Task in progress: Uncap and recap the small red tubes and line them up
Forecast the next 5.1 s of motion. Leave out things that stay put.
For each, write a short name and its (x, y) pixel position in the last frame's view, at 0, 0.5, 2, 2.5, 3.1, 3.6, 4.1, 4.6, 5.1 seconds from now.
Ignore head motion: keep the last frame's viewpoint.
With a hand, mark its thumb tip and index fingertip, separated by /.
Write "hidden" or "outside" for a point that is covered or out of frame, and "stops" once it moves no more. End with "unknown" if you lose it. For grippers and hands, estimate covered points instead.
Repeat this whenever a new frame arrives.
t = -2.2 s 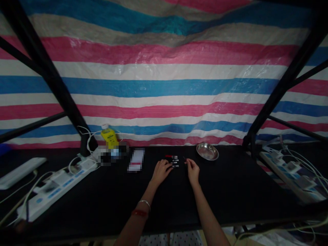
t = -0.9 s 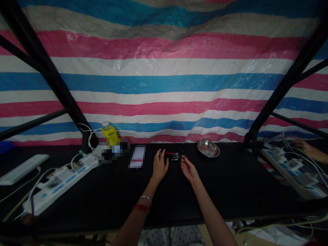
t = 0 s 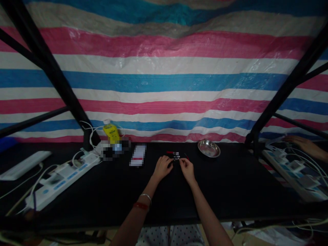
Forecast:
black marker tube: (174, 160) (173, 160) (173, 160) (168, 153) (175, 158) (176, 157) (172, 160) stops
left hand: (171, 164)/(174, 161) (172, 165)/(175, 161) (169, 161)/(170, 159) (165, 155)/(166, 154) (171, 162)/(174, 158) (173, 164)/(170, 151) (169, 163)/(174, 157) (170, 160)/(171, 156) (171, 161)/(173, 157)
right hand: (180, 160)/(179, 160) (186, 164)/(183, 156) (180, 163)/(179, 159) (177, 165)/(177, 162) (179, 162)/(181, 156) (180, 159)/(176, 161) (176, 163)/(174, 165) (183, 161)/(180, 157) (187, 157)/(186, 156)

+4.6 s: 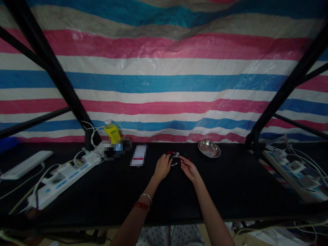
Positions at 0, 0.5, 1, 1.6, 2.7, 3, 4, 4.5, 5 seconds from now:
black marker tube: (175, 156) (175, 156) (175, 156) (175, 156) (175, 156) (175, 156) (175, 156) (178, 153) (183, 156)
black marker tube: (173, 156) (173, 159) (174, 159) (174, 158) (173, 160) (175, 163) stops
left hand: (171, 160)/(172, 156) (172, 160)/(173, 157) (171, 161)/(174, 157) (171, 160)/(173, 153) (176, 165)/(173, 161) (176, 167)/(174, 163) (170, 159)/(169, 154) (169, 158)/(168, 152) (171, 159)/(170, 151)
right hand: (183, 161)/(180, 157) (187, 157)/(186, 156) (185, 162)/(184, 158) (181, 162)/(179, 158) (184, 158)/(188, 153) (184, 158)/(184, 153) (180, 161)/(178, 157) (185, 156)/(183, 155) (185, 156)/(184, 156)

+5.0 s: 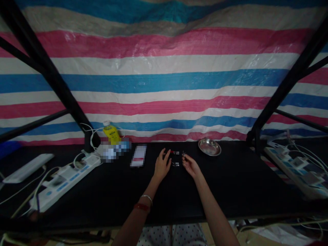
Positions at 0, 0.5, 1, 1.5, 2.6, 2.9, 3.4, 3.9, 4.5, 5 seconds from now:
black marker tube: (183, 155) (174, 159) (173, 156) (174, 158) (174, 161) (174, 161) hidden hidden (174, 157) (173, 156)
left hand: (170, 159)/(170, 150) (170, 160)/(173, 156) (170, 159)/(172, 155) (170, 160)/(172, 157) (176, 169)/(175, 161) (176, 167)/(175, 160) (169, 158)/(164, 149) (171, 162)/(169, 152) (168, 159)/(172, 153) (169, 159)/(171, 154)
right hand: (185, 156)/(184, 155) (180, 159)/(179, 160) (186, 155)/(184, 151) (185, 158)/(183, 155) (184, 159)/(181, 155) (179, 156)/(178, 152) (179, 153)/(178, 153) (177, 160)/(176, 160) (181, 159)/(179, 157) (189, 159)/(189, 157)

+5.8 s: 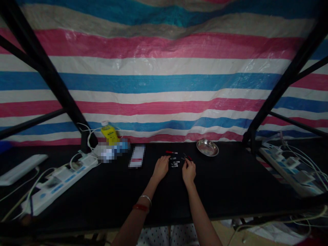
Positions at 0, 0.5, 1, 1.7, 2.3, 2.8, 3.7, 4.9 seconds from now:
left hand: (168, 161)/(171, 157) (173, 163)/(172, 158) (176, 169)/(173, 160) (169, 159)/(162, 149) (170, 163)/(165, 152) (169, 163)/(165, 152) (172, 162)/(171, 154) (176, 166)/(173, 156)
right hand: (186, 162)/(185, 158) (187, 163)/(185, 158) (184, 159)/(184, 154) (175, 153)/(173, 154) (174, 162)/(173, 162) (173, 163)/(172, 161) (180, 157)/(180, 155) (180, 161)/(179, 158)

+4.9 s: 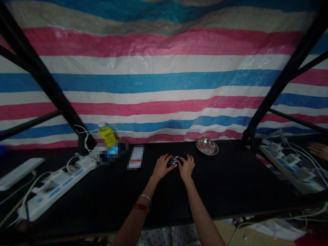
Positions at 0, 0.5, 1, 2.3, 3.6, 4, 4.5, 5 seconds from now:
left hand: (175, 166)/(173, 156) (175, 167)/(172, 152) (170, 160)/(167, 154) (156, 160)/(159, 160) (158, 159)/(162, 161) (158, 158)/(162, 158) stops
right hand: (180, 161)/(179, 158) (179, 162)/(177, 159) (183, 159)/(181, 157) (188, 161)/(185, 160) (188, 161)/(185, 160) (188, 161)/(185, 160) (183, 162)/(180, 161) (173, 169)/(172, 166)

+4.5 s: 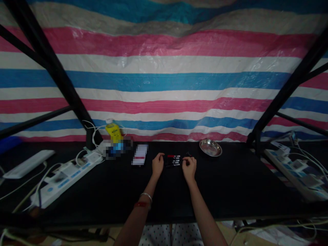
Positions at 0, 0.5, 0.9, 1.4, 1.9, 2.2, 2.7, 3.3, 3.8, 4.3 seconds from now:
left hand: (162, 156)/(165, 155) (162, 156)/(165, 155) (163, 155)/(165, 155) (175, 164)/(173, 165) (176, 167)/(174, 166) (176, 167)/(174, 167) (177, 166)/(176, 165) (186, 176)/(190, 170) (183, 172)/(187, 168) (182, 169)/(183, 166)
right hand: (186, 161)/(183, 160) (176, 167)/(175, 165) (182, 165)/(181, 162) (191, 162)/(192, 160) (189, 163)/(190, 161) (190, 164)/(190, 163) (193, 168)/(190, 166) (188, 171)/(188, 169) (193, 170)/(190, 167) (195, 164)/(195, 165)

